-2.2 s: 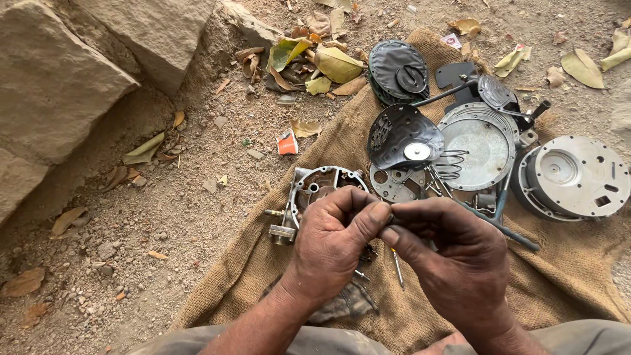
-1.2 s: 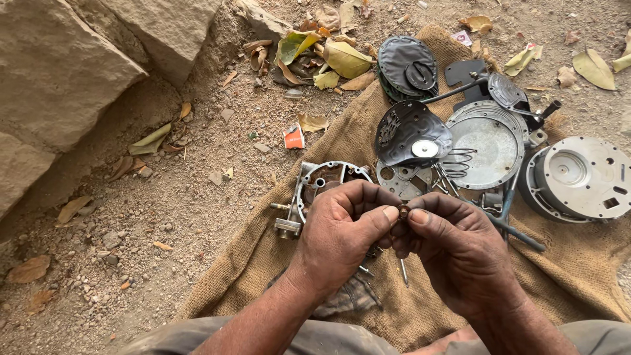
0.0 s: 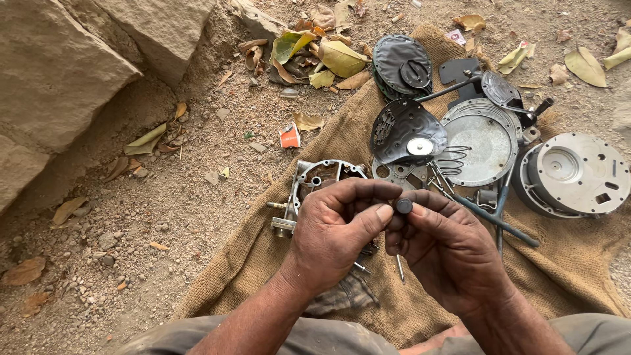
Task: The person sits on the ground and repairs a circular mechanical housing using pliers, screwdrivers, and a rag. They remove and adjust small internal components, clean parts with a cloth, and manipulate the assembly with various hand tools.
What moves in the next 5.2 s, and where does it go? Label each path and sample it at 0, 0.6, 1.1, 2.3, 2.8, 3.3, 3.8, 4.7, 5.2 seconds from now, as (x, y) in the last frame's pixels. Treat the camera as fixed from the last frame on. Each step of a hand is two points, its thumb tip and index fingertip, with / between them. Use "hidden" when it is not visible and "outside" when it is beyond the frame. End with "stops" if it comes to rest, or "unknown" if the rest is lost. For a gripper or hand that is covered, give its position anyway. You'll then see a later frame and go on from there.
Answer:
small round metal valve with black rubber face: (403, 206) (394, 214) hidden hidden hidden (374, 210) (365, 204) (350, 193) hidden
dirty dark rag: (342, 294) (342, 294) (342, 294) (392, 264) (383, 246) (396, 237) (372, 245) (335, 287) (348, 259)
left hand: (386, 209)/(396, 193) (383, 208)/(387, 211) (399, 212)/(403, 205) (331, 196)/(339, 186) (355, 214)/(365, 215) (360, 210)/(373, 210) (349, 204)/(361, 211) (339, 191)/(353, 189) (323, 185)/(330, 184)
right hand: (420, 207)/(402, 202) (409, 211)/(393, 210) (415, 201)/(397, 203) (424, 202)/(415, 205) (372, 208)/(375, 208) (396, 192)/(396, 192) (363, 217)/(361, 204) (340, 252)/(342, 242) (407, 202)/(407, 200)

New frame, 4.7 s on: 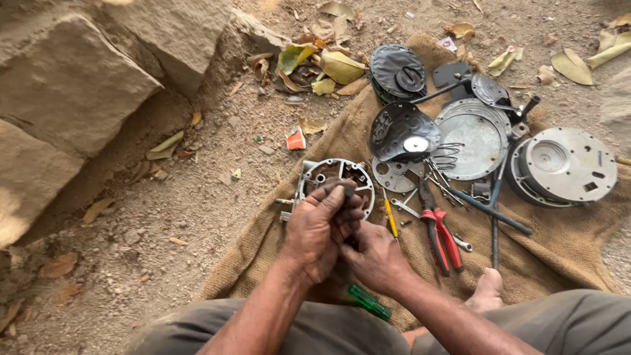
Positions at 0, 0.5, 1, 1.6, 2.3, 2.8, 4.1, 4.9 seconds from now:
small round metal valve with black rubber face: (348, 190) hidden hidden (343, 203) (356, 199) hidden hidden hidden
dirty dark rag: (338, 276) (348, 248) stops
thin yellow-sleeved screwdriver: (390, 218) (390, 218) (390, 225) (397, 207) (439, 179) (431, 172) (439, 170) (430, 177)
left hand: (338, 189)/(350, 186) (324, 186)/(331, 184) (334, 197)/(340, 192) (344, 208)/(344, 200) (353, 203)/(358, 194) (354, 207)/(360, 195) (349, 205)/(358, 195) (349, 206)/(358, 204)
right hand: (343, 246)/(345, 237) (403, 198)/(403, 198) (398, 234)/(405, 227) (420, 199)/(399, 195) (409, 185)/(411, 180) (383, 194)/(396, 184) (386, 192)/(397, 183) (382, 199)/(393, 188)

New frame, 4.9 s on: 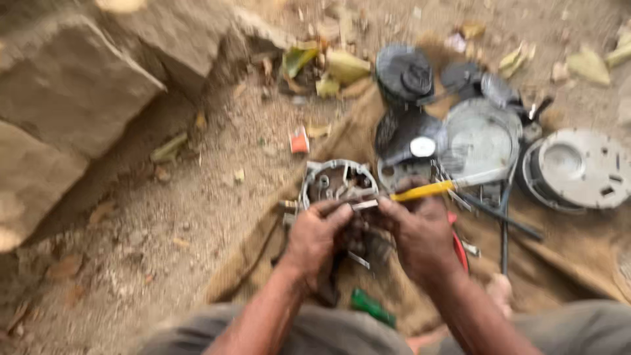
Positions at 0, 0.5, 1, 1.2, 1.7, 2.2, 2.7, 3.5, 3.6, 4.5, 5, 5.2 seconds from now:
small round metal valve with black rubber face: hidden hidden hidden hidden hidden hidden hidden (343, 189) (342, 187) (367, 204) stops
thin yellow-sleeved screwdriver: (424, 190) (422, 192) (419, 191) (419, 193) (407, 203) (427, 198) (407, 210) (371, 213) (374, 208) (399, 204) stops
left hand: (351, 211)/(360, 209) (345, 208)/(355, 202) (346, 203)/(355, 200) (333, 205)/(338, 205) (324, 189)/(331, 212) (329, 195)/(328, 202) (325, 203)/(333, 196) (336, 191)/(343, 183) (335, 190)/(341, 183) (360, 205)/(365, 195) stops
right hand: (384, 204)/(395, 193) (384, 201)/(393, 192) (382, 203)/(392, 193) (383, 202)/(388, 194) (373, 211)/(376, 206) (389, 195)/(384, 188) (398, 205)/(390, 162) (376, 220)/(362, 193) (374, 218)/(358, 191) (376, 208)/(372, 201) stops

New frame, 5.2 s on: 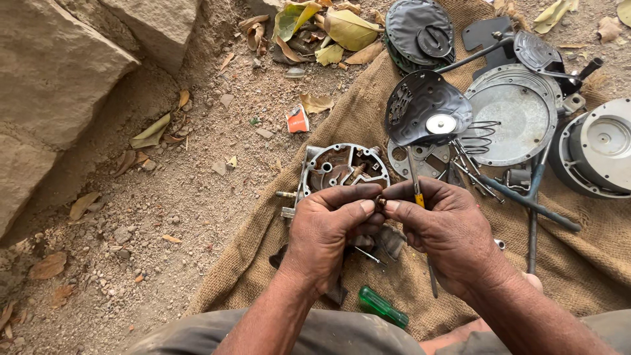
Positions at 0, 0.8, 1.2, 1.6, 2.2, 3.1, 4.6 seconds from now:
thin yellow-sleeved screwdriver: (420, 201) (421, 201) (420, 202) (420, 203) (416, 206) (418, 202) (456, 222)
left hand: (368, 202)/(376, 190) (365, 199)/(375, 191) (365, 199)/(375, 193) (365, 197)/(376, 191) (363, 195)/(366, 186) (370, 200)/(376, 192) (361, 236)/(357, 207)
right hand: (391, 204)/(387, 199) (390, 206)/(385, 199) (389, 207)/(385, 200) (388, 207)/(382, 200) (386, 207)/(378, 195) (389, 202)/(380, 199) (440, 169)/(438, 170)

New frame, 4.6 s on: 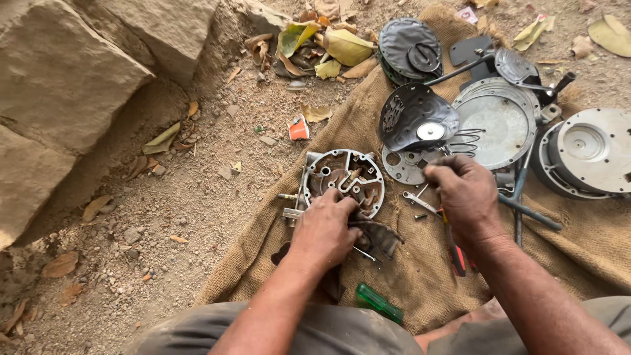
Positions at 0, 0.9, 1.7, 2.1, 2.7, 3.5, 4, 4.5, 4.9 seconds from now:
dirty dark rag: (363, 240) (369, 207) (392, 221) (391, 232) (403, 205) (384, 228) (377, 235) (386, 237) (384, 221)
thin yellow-sleeved screwdriver: (445, 217) (434, 186) stops
left hand: (357, 232)/(353, 206) (355, 189)/(364, 183) (350, 202)/(342, 195) (419, 301)/(410, 299) outside/(424, 353) outside outside (440, 331)/(438, 319) (346, 182)/(350, 177)
right hand: (429, 168)/(427, 169) (375, 208)/(362, 203) (392, 183)/(378, 185) (389, 189)/(376, 203) (403, 164)/(390, 176) (384, 188)/(371, 194) (373, 205)/(360, 212) (382, 213)/(368, 205) (387, 201)/(376, 189)

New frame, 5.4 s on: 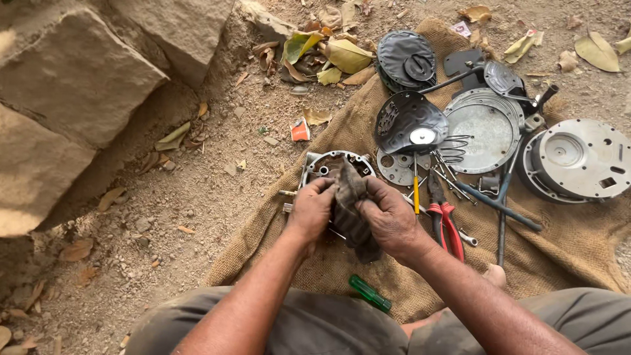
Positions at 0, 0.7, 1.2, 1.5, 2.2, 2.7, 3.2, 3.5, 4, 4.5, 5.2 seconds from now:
dirty dark rag: (352, 210) (349, 215) (354, 212) (354, 212) (395, 192) (358, 199) (362, 200) (360, 198) (361, 198) (368, 209) (366, 200)
left hand: (338, 186)/(346, 188) (344, 217)/(353, 202) (354, 200)/(354, 202) (351, 199)/(356, 201) (335, 187)/(333, 184) (347, 198)/(343, 200) (349, 200)/(351, 199) (349, 198)/(349, 197) (350, 198)/(351, 199) (362, 204)/(363, 200) (362, 202)/(364, 197)
right hand: (358, 203)/(347, 199) (369, 203)/(359, 192) (367, 200)/(365, 191) (369, 198)/(369, 190) (409, 166)/(404, 166) (361, 207)/(360, 197) (366, 209)/(367, 202) (357, 211)/(362, 205) (365, 210)/(372, 204) (371, 203)/(386, 192) (372, 203)/(385, 193)

